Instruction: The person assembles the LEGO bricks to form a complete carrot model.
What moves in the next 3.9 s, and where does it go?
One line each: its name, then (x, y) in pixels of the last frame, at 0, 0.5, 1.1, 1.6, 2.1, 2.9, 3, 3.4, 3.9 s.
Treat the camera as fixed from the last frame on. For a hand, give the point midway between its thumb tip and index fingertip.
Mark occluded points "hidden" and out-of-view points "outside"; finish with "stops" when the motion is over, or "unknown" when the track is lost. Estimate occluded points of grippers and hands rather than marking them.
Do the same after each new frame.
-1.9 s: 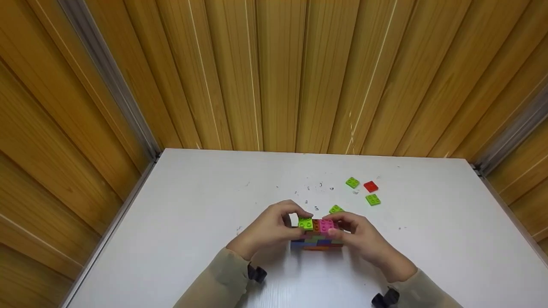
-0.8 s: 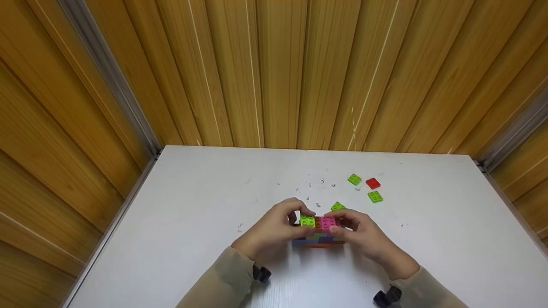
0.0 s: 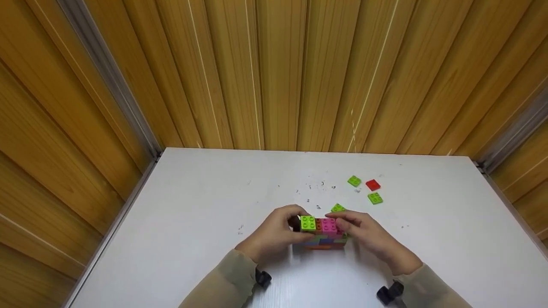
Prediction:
lime green square LEGO plate: (338, 209) (338, 209) (338, 209) (345, 204) (348, 207) (339, 221) stops
right hand: (336, 220) (349, 210) (341, 213) (348, 209) (350, 212) (342, 225) (341, 226) (339, 227) (336, 227)

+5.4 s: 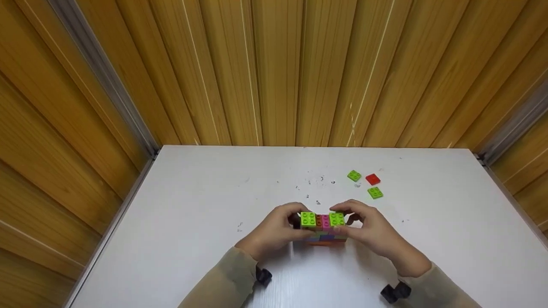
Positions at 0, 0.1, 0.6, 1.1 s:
left hand: (318, 231) (319, 231) (321, 232) (314, 204)
right hand: (336, 223) (336, 224) (341, 233) (342, 234)

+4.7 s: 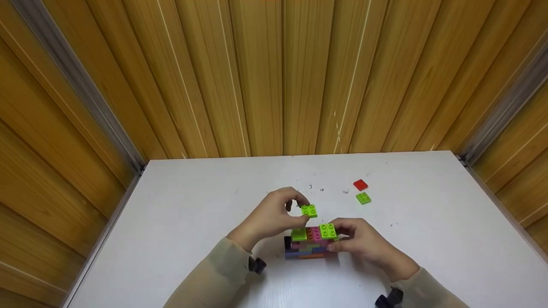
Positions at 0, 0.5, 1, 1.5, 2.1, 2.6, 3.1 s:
lime green square LEGO plate: (309, 210) (312, 227) stops
left hand: (314, 217) (316, 233) (318, 235) (321, 234) (321, 235) (319, 238) (314, 246)

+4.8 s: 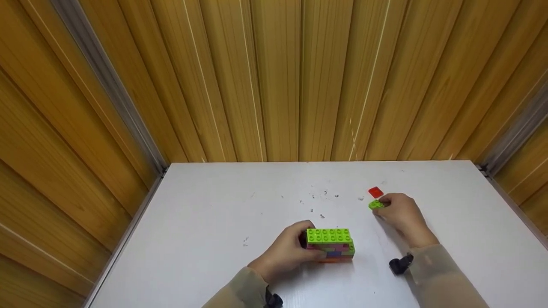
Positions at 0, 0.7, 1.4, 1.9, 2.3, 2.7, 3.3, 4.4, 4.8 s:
lime green square LEGO plate: hidden (357, 201) (328, 216) (316, 229) (309, 232) stops

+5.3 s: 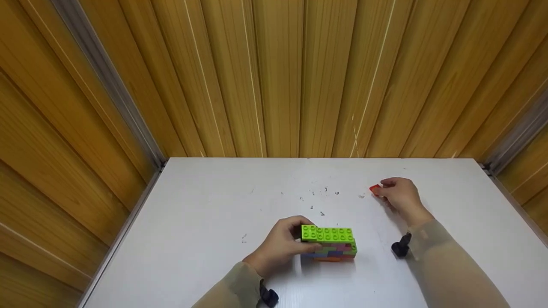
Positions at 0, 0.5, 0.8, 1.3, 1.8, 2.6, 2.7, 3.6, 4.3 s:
red square LEGO plate: hidden (375, 190) (374, 193) (366, 200) (360, 211) (354, 232) stops

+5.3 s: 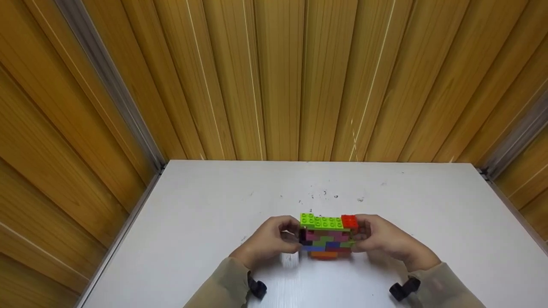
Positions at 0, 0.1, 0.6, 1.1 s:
multicolored LEGO carrot model: (326, 240) (326, 236) (326, 222) (324, 214)
lime green square LEGO plate: (315, 223) (314, 218) (314, 203) (310, 192)
lime green square LEGO plate: (340, 224) (338, 219) (339, 204) (335, 192)
lime green square LEGO plate: (328, 223) (326, 218) (327, 202) (322, 192)
lime green square LEGO plate: (307, 219) (307, 214) (306, 197) (303, 189)
red square LEGO plate: (349, 222) (348, 216) (346, 199) (340, 188)
left hand: (307, 243) (307, 239) (307, 225) (304, 218)
right hand: (350, 241) (350, 237) (351, 226) (350, 216)

